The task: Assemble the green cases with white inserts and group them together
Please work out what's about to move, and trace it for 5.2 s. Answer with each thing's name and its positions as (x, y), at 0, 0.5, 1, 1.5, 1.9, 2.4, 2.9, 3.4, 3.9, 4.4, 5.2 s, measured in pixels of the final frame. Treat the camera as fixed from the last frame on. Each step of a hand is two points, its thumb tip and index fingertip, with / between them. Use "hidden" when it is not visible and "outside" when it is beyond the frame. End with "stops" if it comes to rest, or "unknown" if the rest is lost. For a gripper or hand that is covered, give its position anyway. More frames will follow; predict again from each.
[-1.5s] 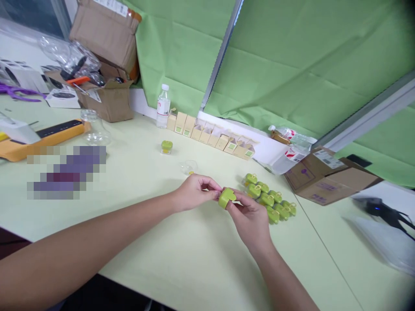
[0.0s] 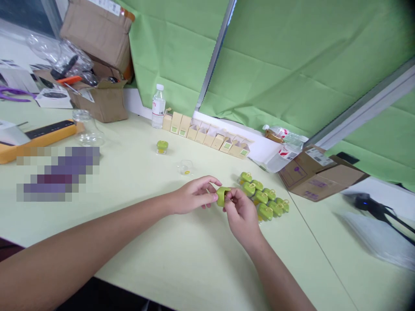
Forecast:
green case cap: (222, 195) (218, 197) (208, 186) (200, 182) (198, 189) (197, 190) (197, 190) (197, 190) (198, 189) (203, 190) (207, 195)
small yellow loop: hidden hidden (227, 193) (215, 198) (208, 207) (206, 205) (206, 205) (207, 204) (212, 206) (213, 198) (218, 196)
left hand: (219, 198)/(222, 188) (218, 209)/(227, 193) (212, 198)/(214, 189) (202, 191)/(207, 178) (199, 198)/(204, 188) (201, 172)/(185, 172) (195, 172)/(204, 175) (189, 182)/(187, 187) (202, 198)/(207, 181) (204, 199)/(211, 187) (207, 203)/(217, 191)
right hand: (225, 199)/(226, 202) (222, 200)/(223, 203) (229, 193)/(229, 198) (216, 202)/(218, 203) (212, 212)/(206, 210) (245, 205)/(248, 206) (224, 198)/(218, 197) (212, 208)/(206, 209) (218, 212)/(209, 209) (220, 200)/(216, 199) (215, 199)/(218, 196)

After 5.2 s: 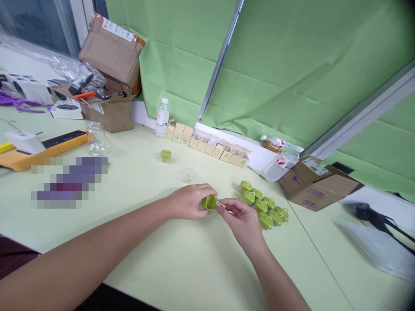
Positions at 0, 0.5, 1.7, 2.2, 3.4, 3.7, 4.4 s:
green case cap: (209, 203) (210, 209) (212, 210) (214, 208) (218, 215) stops
left hand: (209, 211)/(218, 200) (209, 214)/(221, 208) (213, 212)/(224, 206) (212, 211)/(226, 203) (216, 216)/(232, 209) stops
right hand: (217, 207)/(219, 204) (217, 208)/(213, 207) (221, 211)/(216, 218) (221, 206)/(218, 205) stops

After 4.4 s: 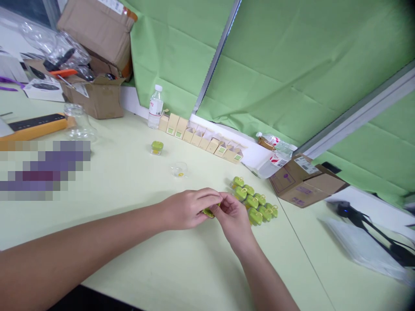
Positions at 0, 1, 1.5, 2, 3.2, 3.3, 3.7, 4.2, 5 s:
green case cap: (209, 212) (201, 188) (205, 192) (202, 199) (199, 200) (199, 199) (210, 189) stops
white insert: hidden (215, 195) (214, 193) (210, 197) (207, 199) (207, 198) (217, 194) stops
left hand: (205, 210)/(225, 205) (196, 194)/(210, 184) (195, 194)/(213, 189) (199, 196)/(210, 193) (200, 200)/(209, 197) (200, 200)/(210, 197) (209, 192)/(211, 187) (212, 191)/(211, 193) (212, 190)/(213, 193)
right hand: (209, 202)/(211, 200) (212, 197)/(219, 194) (214, 197)/(220, 191) (208, 200)/(216, 195) (203, 204)/(206, 195) (205, 203)/(208, 194) (216, 197)/(219, 189) (212, 200)/(218, 193) (212, 202)/(217, 192)

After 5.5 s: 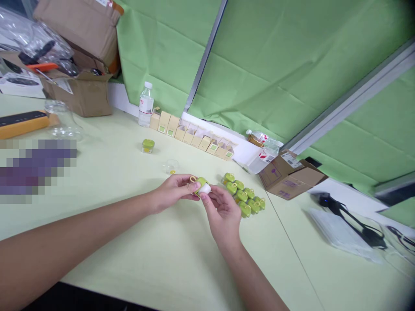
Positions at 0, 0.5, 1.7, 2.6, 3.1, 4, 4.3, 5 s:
green case cap: (201, 183) (201, 183) (196, 182) (193, 201) (208, 196) (201, 195) (199, 196) (197, 197)
small yellow loop: (193, 179) (193, 179) (190, 176) (197, 195) (201, 193) (208, 189) (205, 191) (202, 191)
white insert: (205, 189) (205, 188) (200, 187) (203, 197) (205, 203) hidden hidden hidden
clear case base: (170, 167) (170, 167) (170, 167) (170, 167) (170, 167) (193, 197) (191, 198) (191, 200)
left hand: (202, 184)/(204, 187) (203, 184)/(204, 188) (198, 179)/(202, 184) (201, 211)/(201, 198) (193, 187)/(200, 180) (198, 207)/(207, 183) (199, 207)/(208, 185) (198, 206)/(209, 187)
right hand: (203, 196)/(207, 187) (202, 197)/(207, 186) (216, 196)/(211, 201) (198, 195)/(199, 200) (214, 187)/(212, 193) (210, 193)/(208, 189) (207, 194)/(204, 189) (203, 195)/(200, 190)

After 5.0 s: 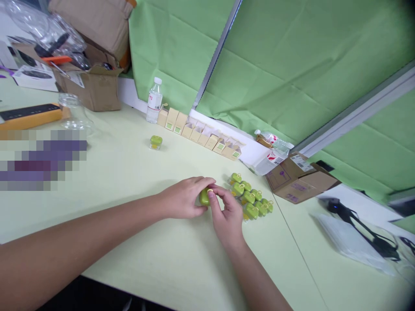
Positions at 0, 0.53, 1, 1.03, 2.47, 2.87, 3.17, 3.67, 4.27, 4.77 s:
green case cap: (206, 197) (206, 194) (181, 153) (178, 150) (165, 142) stops
clear case base: (198, 200) (198, 196) hidden hidden (164, 147) stops
green case cap: (252, 211) (252, 211) (252, 211) (252, 211) hidden (220, 199) (215, 189) (222, 192) (215, 190) (219, 194)
white insert: hidden hidden hidden hidden hidden hidden (210, 192) (218, 196) (213, 197) (213, 200)
clear case base: hidden hidden hidden hidden hidden (209, 201) (203, 191) (197, 182) (189, 171) (189, 171)
left hand: (206, 205)/(218, 187) (206, 203)/(212, 193) (179, 160)/(181, 153) (177, 158)/(179, 152) (212, 204)/(214, 202) (218, 212)/(222, 192) (211, 202)/(219, 184) (203, 184)/(214, 171) (208, 197)/(221, 191) (208, 198)/(229, 195)
right hand: (211, 195)/(208, 189) (212, 190)/(211, 188) (213, 190)/(211, 188) (212, 191)/(210, 189) (219, 194)/(217, 192) (228, 197)/(226, 199) (221, 186)/(220, 186) (225, 186)/(224, 188) (213, 192)/(214, 187) (212, 195)/(213, 187)

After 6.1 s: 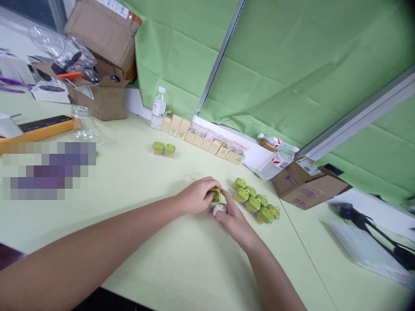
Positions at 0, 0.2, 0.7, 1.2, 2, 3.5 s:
green case cap: (215, 194) (211, 186) (211, 185) (212, 189) (220, 190) (225, 198)
left hand: (212, 193)/(222, 191) (209, 187)/(218, 182) (212, 186)/(218, 180) (216, 188)/(223, 189) (221, 191)/(224, 191) (218, 196)/(218, 196)
right hand: (217, 214)/(215, 192) (219, 207)/(219, 197) (221, 198)/(219, 190) (221, 196)/(220, 192) (225, 194)/(225, 189) (219, 203)/(220, 188)

